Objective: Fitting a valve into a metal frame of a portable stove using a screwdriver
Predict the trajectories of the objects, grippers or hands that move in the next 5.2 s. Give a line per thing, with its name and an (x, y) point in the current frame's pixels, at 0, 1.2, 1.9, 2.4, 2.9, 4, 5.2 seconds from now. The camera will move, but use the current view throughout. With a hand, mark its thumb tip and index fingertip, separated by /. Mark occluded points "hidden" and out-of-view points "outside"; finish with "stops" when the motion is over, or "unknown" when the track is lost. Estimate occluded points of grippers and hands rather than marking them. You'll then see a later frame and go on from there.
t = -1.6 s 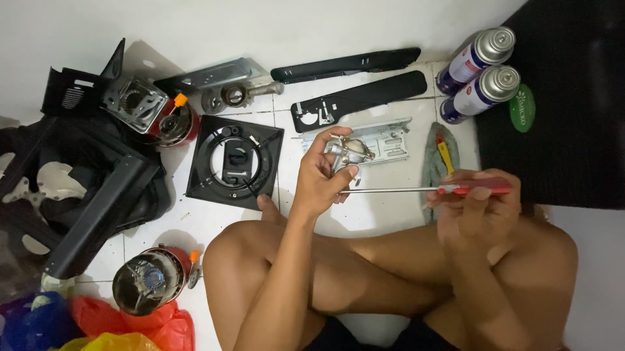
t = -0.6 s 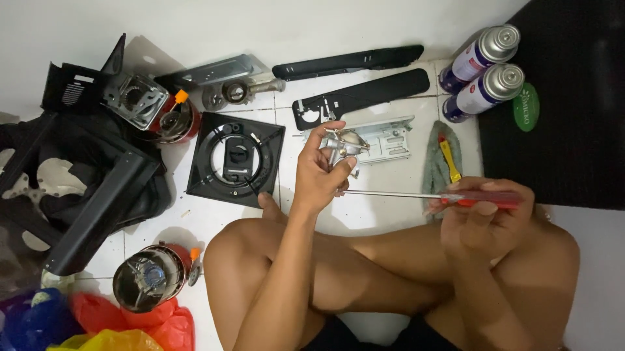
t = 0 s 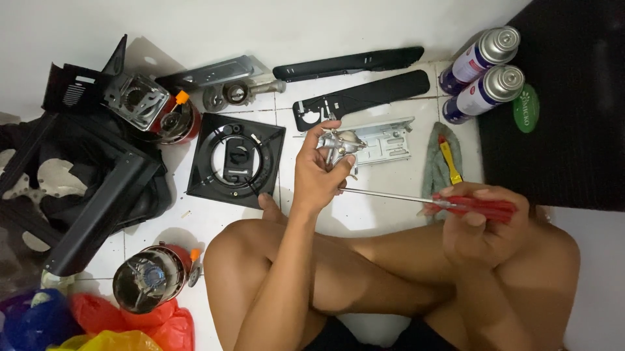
silver metal gas valve: (340, 145) (339, 145) (338, 157) (340, 158) stops
red-handled screwdriver: (430, 201) (431, 202) (456, 183) (442, 181) (435, 179) stops
left hand: (351, 162)/(336, 123) (348, 162)/(337, 123) (341, 161)/(338, 141) (341, 161)/(340, 145) stops
right hand: (472, 215)/(484, 192) (469, 218)/(485, 195) (504, 199)/(518, 176) (476, 194)/(493, 177) (466, 194)/(482, 175) (461, 192)/(477, 175) (460, 192)/(477, 175)

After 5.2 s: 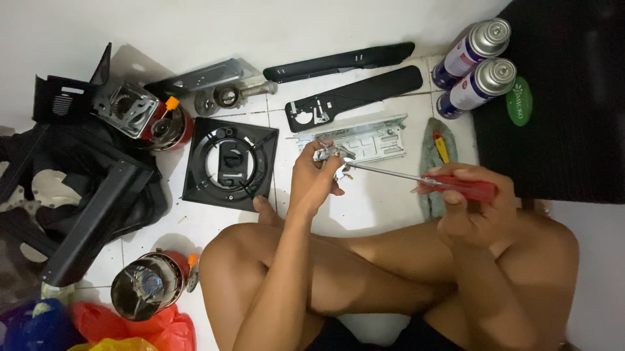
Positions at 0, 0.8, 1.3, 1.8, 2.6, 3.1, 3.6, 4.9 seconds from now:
red-handled screwdriver: (423, 178) (431, 172) (434, 161) (434, 167) (429, 171) (428, 174) (410, 161) (385, 150)
right hand: (449, 190)/(467, 172) (468, 179)/(482, 162) (485, 164)/(486, 151) (475, 171)/(480, 158) (462, 179)/(475, 160) (456, 182)/(471, 162) (426, 175)/(447, 140) (411, 153)/(398, 147)

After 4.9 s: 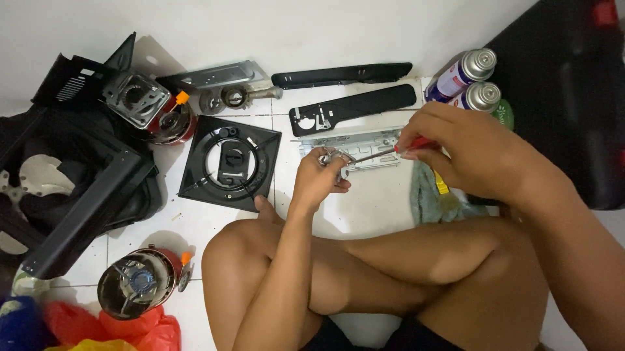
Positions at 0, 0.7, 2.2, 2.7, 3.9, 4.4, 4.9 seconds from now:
silver metal gas valve: (335, 161) (334, 157) (323, 148) (323, 147) (321, 148) (314, 152) (303, 147)
red-handled screwdriver: (395, 151) (394, 149) (395, 146) (394, 160) (389, 176) (375, 198) (355, 211)
left hand: (343, 159)/(336, 154) (342, 156)/(335, 149) (333, 150)/(324, 137) (334, 150)/(322, 132) (319, 138)/(321, 131) (303, 137)/(311, 132) (296, 142)/(298, 134)
right hand: (419, 154)/(408, 149) (429, 154)/(409, 147) (421, 155)/(429, 136) (415, 177)/(424, 158) (402, 190)/(415, 175) (387, 217)/(391, 201) (369, 229)/(361, 238)

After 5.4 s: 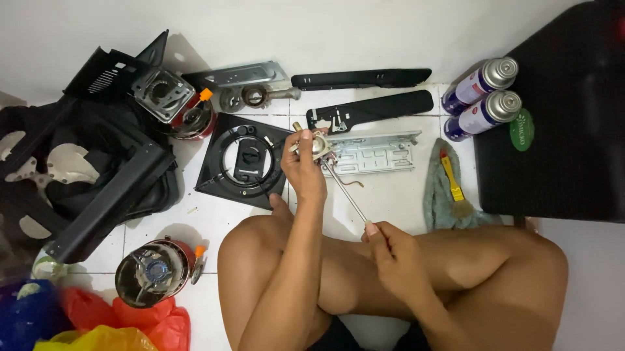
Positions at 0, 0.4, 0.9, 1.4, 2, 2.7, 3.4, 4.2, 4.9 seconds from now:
silver metal gas valve: (314, 146) (313, 145) (335, 145) (344, 150) (324, 152) stops
red-handled screwdriver: (362, 215) (355, 217) (390, 178) (375, 168) (359, 223) (361, 219) (368, 216) (359, 222) (357, 222)
left hand: (305, 136)/(311, 134) (296, 135)/(305, 133) (329, 130)/(335, 128) (340, 140)/(341, 130) (307, 134)/(319, 136) (319, 136)/(323, 134) (317, 138)/(325, 137) stops
right hand: (371, 232)/(364, 245) (374, 223)/(358, 244) (378, 192)/(374, 198) (367, 190)/(361, 171) (365, 251)/(358, 238) (366, 247)/(362, 233) (379, 232)/(371, 252) (373, 238)/(359, 257) (370, 235)/(358, 254)

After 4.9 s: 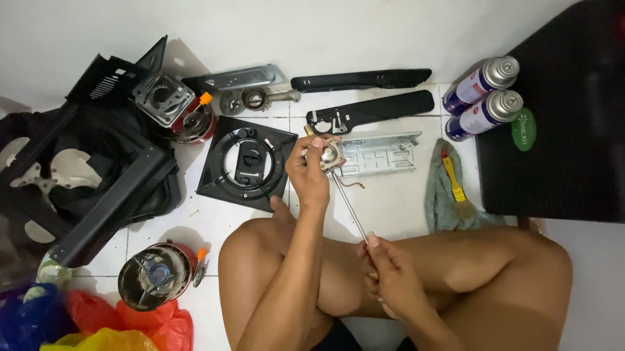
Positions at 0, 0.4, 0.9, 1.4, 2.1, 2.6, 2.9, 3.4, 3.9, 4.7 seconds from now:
silver metal gas valve: (326, 154) (325, 153) (325, 152) (323, 152) (321, 170) (353, 197) (357, 201) (354, 198) (375, 195) (378, 191)
red-handled screwdriver: (359, 226) (358, 224) (358, 223) (356, 223) (377, 220) (380, 230) stops
left hand: (318, 143)/(326, 145) (315, 142)/(325, 141) (315, 141)/(324, 144) (314, 140)/(322, 141) (301, 158)/(311, 148) (338, 188)/(346, 176) (347, 188)/(352, 179) (342, 187)/(349, 181) (367, 211)/(365, 178) (374, 208)/(363, 178)
right hand: (373, 238)/(362, 257) (371, 237)/(359, 254) (371, 233)/(358, 253) (371, 232)/(358, 252) (384, 226)/(386, 223) (393, 220)/(393, 204) (381, 229)/(381, 218) (381, 224)/(384, 210) (384, 210)/(391, 194) (390, 201)/(390, 181)

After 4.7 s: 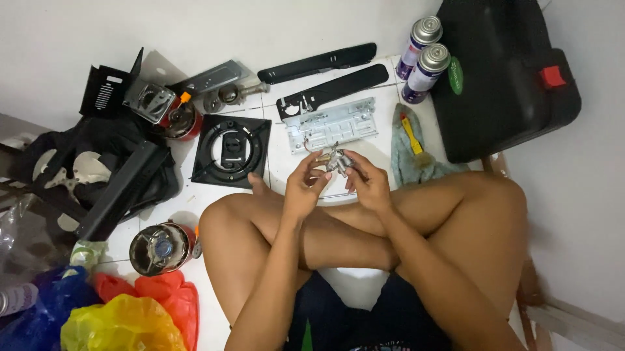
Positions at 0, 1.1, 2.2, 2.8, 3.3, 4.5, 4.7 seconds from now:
silver metal gas valve: (335, 162) (330, 168) (267, 145) (271, 141) (281, 146) (317, 154) (317, 154)
thin bent copper tube: (309, 147) (309, 147) (309, 147) (294, 155) (303, 153) (312, 137) (310, 134)
left hand: (332, 176)/(321, 152) (328, 182)/(323, 158) (278, 149)/(260, 137) (283, 145)/(265, 133) (291, 154)/(280, 135) (310, 163)/(317, 141) (312, 166)/(317, 142)
right hand: (348, 170)/(345, 152) (348, 172)/(342, 168) (335, 178)/(335, 175) (309, 167)/(311, 166) (328, 165)/(331, 166) (336, 166)/(334, 159) (337, 166)/(332, 158)

